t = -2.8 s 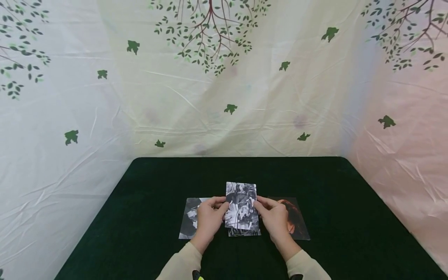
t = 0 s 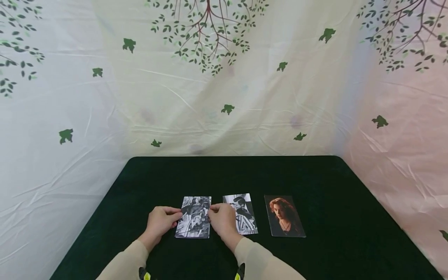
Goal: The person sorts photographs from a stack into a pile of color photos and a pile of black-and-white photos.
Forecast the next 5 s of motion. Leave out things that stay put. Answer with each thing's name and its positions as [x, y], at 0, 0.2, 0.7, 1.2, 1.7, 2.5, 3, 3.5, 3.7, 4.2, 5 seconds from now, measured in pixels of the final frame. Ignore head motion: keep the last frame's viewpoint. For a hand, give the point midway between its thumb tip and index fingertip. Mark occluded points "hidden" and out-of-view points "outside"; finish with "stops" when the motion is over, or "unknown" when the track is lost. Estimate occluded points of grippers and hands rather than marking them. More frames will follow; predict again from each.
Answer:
left hand: [183, 213] [183, 212] [183, 213] [183, 214] [182, 214] [205, 207] [225, 213] stops
right hand: [209, 208] [209, 208] [209, 208] [210, 209] [210, 209] [244, 200] [256, 208] [251, 211] stops

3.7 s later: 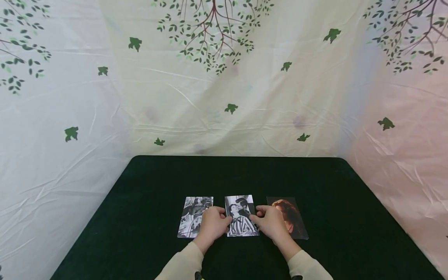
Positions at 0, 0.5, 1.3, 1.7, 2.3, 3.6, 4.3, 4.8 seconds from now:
black-and-white photo of a couple with striped clothing: [242, 215] [241, 215] [242, 215] [241, 215] [241, 214] [230, 213] [198, 216] [197, 216]
left hand: [230, 214] [231, 214] [230, 212] [229, 212] [228, 210] [216, 209] [187, 211] [184, 211]
right hand: [254, 211] [253, 211] [254, 212] [253, 212] [254, 210] [243, 208] [213, 212] [210, 212]

